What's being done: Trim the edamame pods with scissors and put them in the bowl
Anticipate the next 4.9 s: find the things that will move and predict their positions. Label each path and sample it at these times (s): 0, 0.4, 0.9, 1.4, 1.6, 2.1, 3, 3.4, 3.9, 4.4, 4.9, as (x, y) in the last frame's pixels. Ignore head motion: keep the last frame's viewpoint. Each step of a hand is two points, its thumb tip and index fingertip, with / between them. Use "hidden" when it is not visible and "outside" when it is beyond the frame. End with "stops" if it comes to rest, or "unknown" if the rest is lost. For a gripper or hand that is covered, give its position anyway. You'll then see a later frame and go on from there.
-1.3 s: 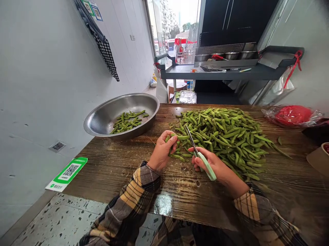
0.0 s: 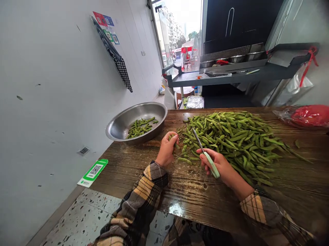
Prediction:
scissors with mint green handles: (206, 154) (209, 152) (211, 151) (208, 152) (205, 156) (203, 163) (204, 156) (204, 158) (200, 157) (207, 154) (208, 152)
green edamame pod: (160, 123) (145, 110) hidden hidden hidden hidden hidden hidden hidden hidden hidden
green edamame pod: hidden hidden hidden (185, 141) (186, 142) (189, 146) (182, 140) (187, 143) (185, 142) (180, 148) hidden
right hand: (199, 155)/(197, 153) (202, 152)/(199, 150) (203, 151)/(201, 149) (201, 153)/(199, 150) (198, 160)/(196, 152) (195, 167)/(195, 152) (197, 158)/(195, 154) (196, 160)/(193, 157) (193, 159)/(192, 158) (200, 155)/(197, 153) (201, 153)/(198, 150)

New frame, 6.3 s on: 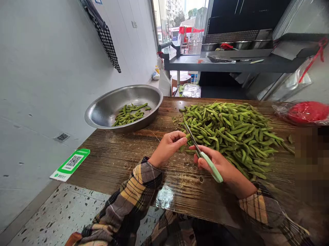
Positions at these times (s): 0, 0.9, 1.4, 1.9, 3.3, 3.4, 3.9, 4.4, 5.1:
green edamame pod: (187, 138) (181, 135) (183, 133) (183, 133) (175, 134) (173, 134) (172, 134) (172, 135) (176, 136)
left hand: (189, 139)/(187, 142) (181, 133)/(177, 133) (182, 133)/(177, 132) (183, 134)/(180, 134) (184, 136)/(179, 136) (184, 135)/(180, 135) (183, 135)/(186, 132) (185, 137)/(187, 134) (188, 139)/(181, 140)
right hand: (195, 160)/(189, 152) (197, 153)/(192, 149) (197, 155)/(191, 151) (194, 153)/(191, 153) (196, 153)/(193, 149) (196, 153)/(192, 150) (195, 154)/(191, 150) (195, 154)/(190, 151) (193, 160)/(189, 149)

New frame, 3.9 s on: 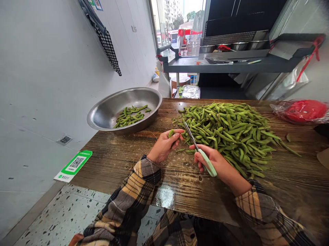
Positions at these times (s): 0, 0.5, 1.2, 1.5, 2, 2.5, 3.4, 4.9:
green edamame pod: (171, 134) (171, 135) (174, 137) (176, 138) (173, 136) hidden hidden hidden
green edamame pod: (181, 133) (181, 135) (182, 135) (184, 138) (182, 134) (178, 132) (171, 140) hidden
left hand: (181, 135)/(184, 132) (183, 137)/(185, 134) (186, 139)/(179, 140) (189, 142)/(181, 142) (184, 137)/(181, 138) (180, 133)/(177, 134) (179, 133)/(177, 134) (185, 139)/(181, 138)
right hand: (193, 153)/(190, 150) (193, 154)/(189, 151) (191, 159)/(188, 149) (190, 161)/(189, 149) (191, 155)/(188, 150) (190, 158)/(187, 148) (194, 152)/(191, 146) (191, 160)/(188, 149)

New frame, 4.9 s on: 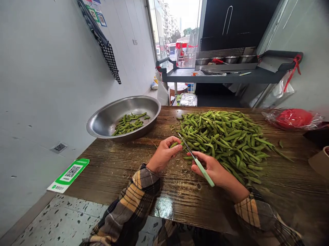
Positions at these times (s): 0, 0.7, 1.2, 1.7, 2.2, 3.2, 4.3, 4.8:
scissors with mint green handles: (196, 161) (196, 161) (196, 160) (195, 161) (196, 159) (202, 156) (196, 161) (198, 159)
left hand: (184, 146)/(180, 145) (184, 146)/(180, 147) (179, 140)/(175, 140) (184, 143)/(180, 144) (179, 142)/(177, 142) (180, 141)/(178, 145) (181, 142)/(177, 145) (180, 141)/(177, 142)
right hand: (190, 167)/(186, 156) (190, 166)/(187, 161) (190, 166)/(188, 155) (188, 166)/(187, 156) (191, 162)/(189, 156) (194, 159)/(191, 151) (191, 165)/(188, 159) (191, 165)/(188, 155)

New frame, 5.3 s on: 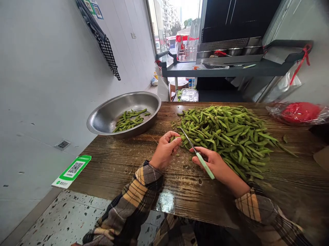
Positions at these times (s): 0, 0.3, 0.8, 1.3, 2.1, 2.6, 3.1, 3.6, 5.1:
scissors with mint green handles: (198, 154) (209, 145) (211, 144) (205, 149) (201, 153) (201, 153) (199, 155) (198, 157) (199, 153)
green edamame pod: (179, 139) (171, 140) hidden hidden hidden hidden hidden hidden hidden
green edamame pod: hidden hidden (191, 148) (182, 137) (185, 139) (186, 139) (185, 142) (182, 140) (181, 137)
left hand: (183, 139)/(179, 138) (175, 134)/(172, 138) (188, 152)/(191, 150) (184, 139)/(182, 141) (185, 141)/(182, 143) (185, 141)/(183, 142) (188, 148)/(185, 146) (186, 142)/(184, 144) (181, 137)/(177, 138)
right hand: (191, 159)/(189, 153) (201, 149)/(197, 144) (204, 144)/(199, 140) (198, 152)/(193, 146) (194, 157)/(191, 152) (194, 157)/(191, 152) (194, 158)/(194, 147) (192, 161)/(191, 149) (193, 156)/(190, 153)

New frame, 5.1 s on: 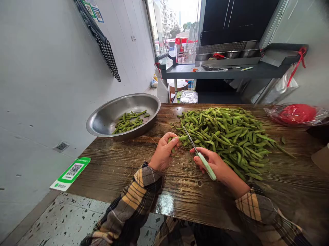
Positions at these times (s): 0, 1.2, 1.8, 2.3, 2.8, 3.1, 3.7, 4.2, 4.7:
scissors with mint green handles: (199, 154) (224, 138) (235, 134) (232, 133) (235, 133) (234, 133) (225, 136) (220, 138) (218, 140)
green edamame pod: (181, 139) (139, 101) hidden hidden hidden hidden hidden hidden hidden
green edamame pod: hidden hidden hidden hidden hidden hidden hidden (190, 143) (187, 135)
left hand: (181, 139)/(177, 139) (135, 98)/(134, 99) (215, 230)/(223, 193) (181, 145)/(183, 139) unknown
right hand: (192, 157)/(189, 154) (219, 137)/(211, 136) (231, 133)/(221, 130) (229, 133)/(220, 131) (231, 132)/(223, 130) (230, 133)/(222, 131) (221, 135)/(214, 133) (213, 139)/(209, 135) (211, 140)/(208, 136)

